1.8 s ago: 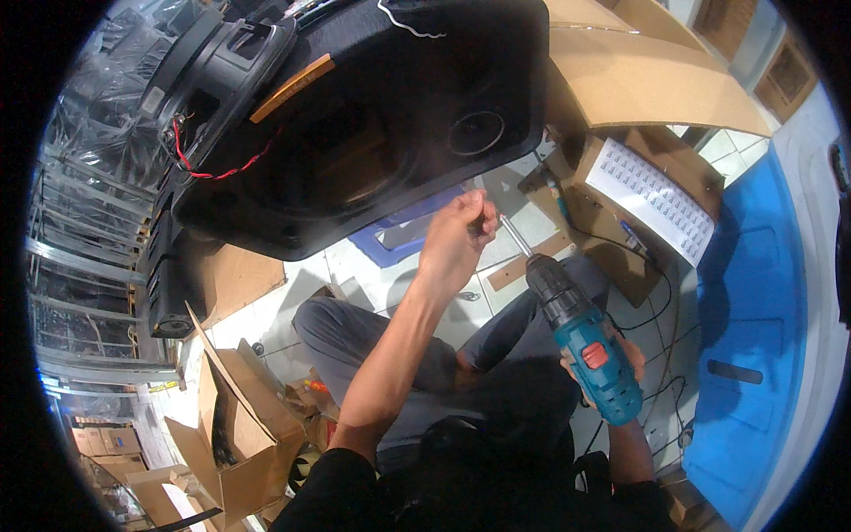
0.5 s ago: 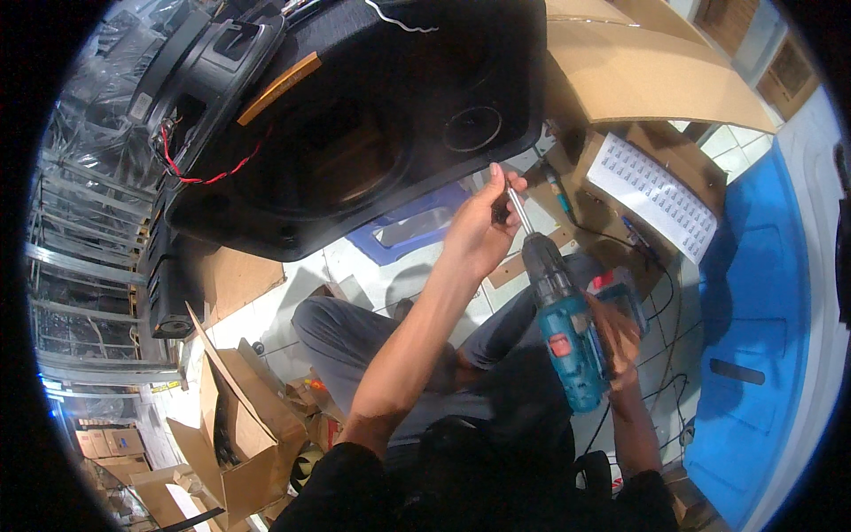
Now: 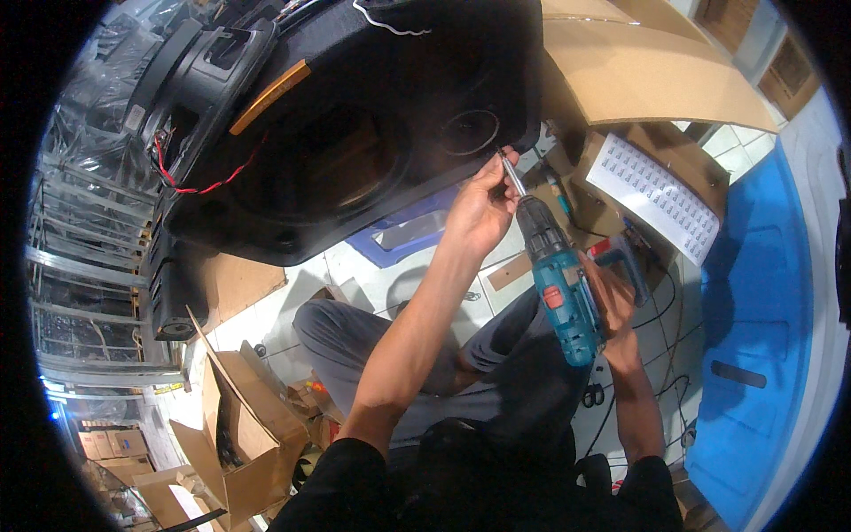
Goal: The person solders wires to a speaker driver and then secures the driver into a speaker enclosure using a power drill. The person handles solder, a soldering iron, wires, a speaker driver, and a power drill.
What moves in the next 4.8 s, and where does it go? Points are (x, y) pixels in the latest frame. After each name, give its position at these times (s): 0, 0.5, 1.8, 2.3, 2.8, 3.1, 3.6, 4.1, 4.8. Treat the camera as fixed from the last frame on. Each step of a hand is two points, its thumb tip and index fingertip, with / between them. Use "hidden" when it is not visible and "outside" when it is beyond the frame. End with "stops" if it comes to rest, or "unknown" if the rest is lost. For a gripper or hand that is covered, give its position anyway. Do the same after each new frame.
teal cordless power drill: (558, 286) (558, 278) (556, 274) (553, 267) (551, 262) (553, 309) (530, 388) (531, 395) (543, 381)
left hand: (495, 158)/(509, 150) (495, 165)/(508, 164) (396, 144)/(404, 170) (397, 140)/(405, 165) (397, 137)/(404, 162) (375, 175)/(396, 179) (458, 267)/(474, 269) (446, 247)/(467, 259) (435, 229)/(456, 245)
right hand: (569, 293)/(581, 254) (572, 290)/(584, 253) (560, 285)/(575, 251) (563, 280)/(577, 240) (567, 275)/(578, 230) (589, 298)/(579, 272) (559, 372)/(554, 353) (559, 380)/(553, 360) (560, 370)/(558, 348)

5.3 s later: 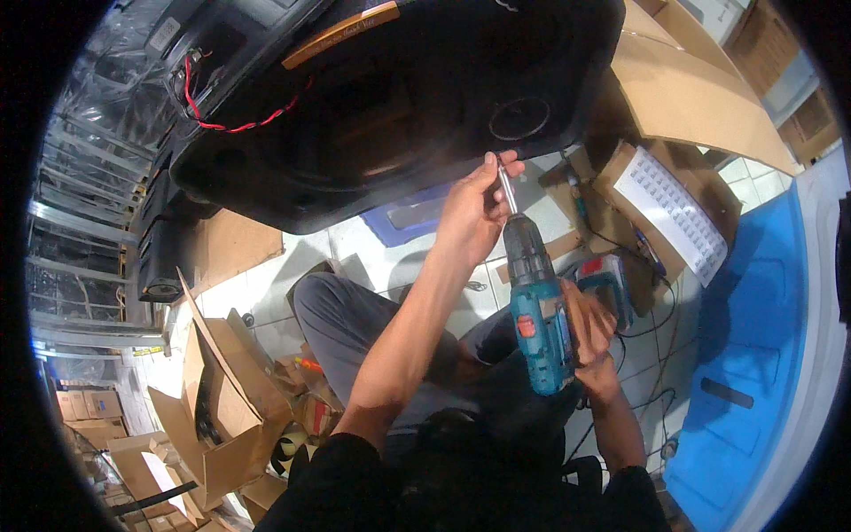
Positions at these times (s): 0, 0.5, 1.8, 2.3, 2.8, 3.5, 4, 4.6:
teal cordless power drill: (536, 311) (538, 296) hidden (537, 351) (522, 415) (522, 441) (540, 434) (630, 434)
left hand: (489, 156)/(511, 160) (492, 145)/(512, 150) (459, 132)/(443, 133) (437, 205)/(445, 202) (464, 321)/(473, 318) (428, 279)/(442, 270) (430, 288)/(445, 279) (482, 297)/(499, 296)

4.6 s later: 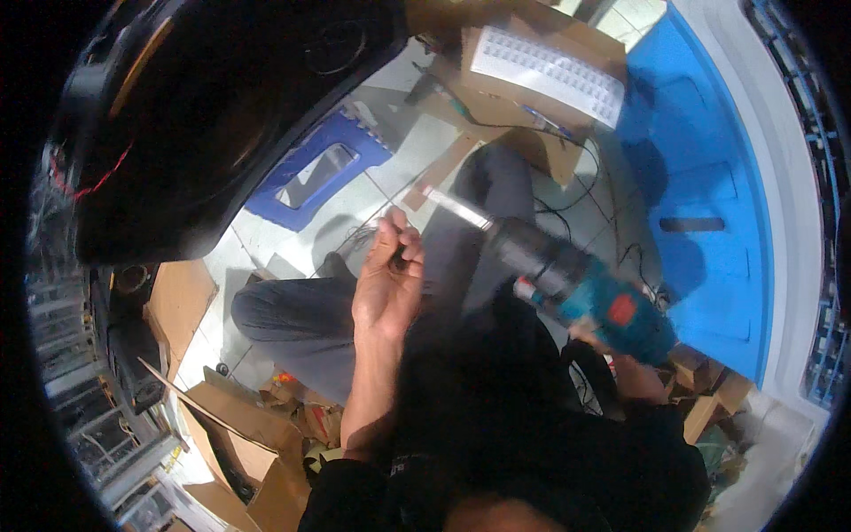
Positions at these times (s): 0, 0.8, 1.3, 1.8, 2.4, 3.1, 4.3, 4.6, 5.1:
teal cordless power drill: (601, 299) (567, 210) (578, 235) (570, 243) stops
small round speaker driver with white wire: outside outside outside outside outside outside (302, 16) (333, 1) (338, 2)
left hand: (376, 227)/(393, 218) (407, 275)/(419, 278) (386, 245)/(402, 255) (373, 242)/(390, 254) (374, 276)/(391, 285) (283, 37)/(343, 32) (303, 25)/(326, 41) (338, 25)/(349, 8) outside
right hand: (564, 317)/(567, 293) (557, 233)/(557, 221) (567, 253)/(568, 243) (660, 165)/(658, 157) outside (301, 21)/outside (364, 53)/outside (372, 60)/outside (383, 48)/outside

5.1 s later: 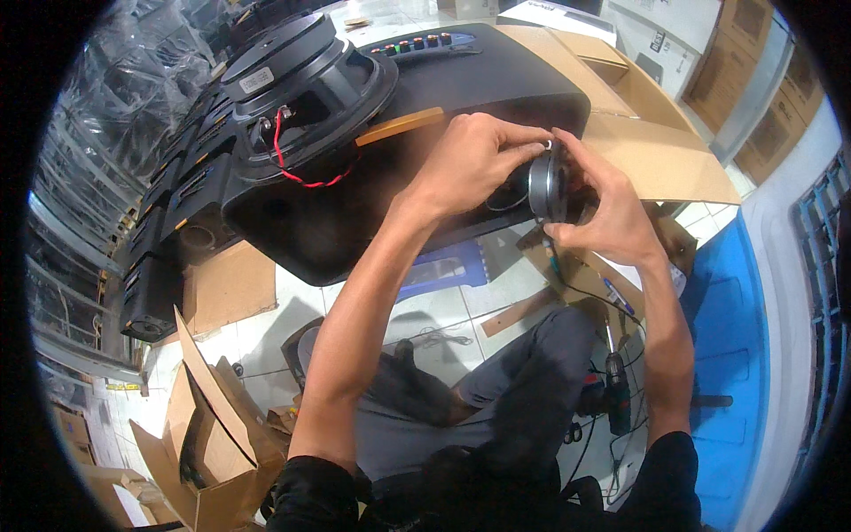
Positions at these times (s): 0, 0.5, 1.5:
small round speaker driver with white wire: (549, 184) (552, 178) (560, 165)
left hand: (538, 151)/(543, 133) (532, 153)/(539, 140) (523, 184)/(527, 200)
right hand: (557, 227)/(559, 133) (556, 222)/(563, 134) (570, 186)/(573, 126)

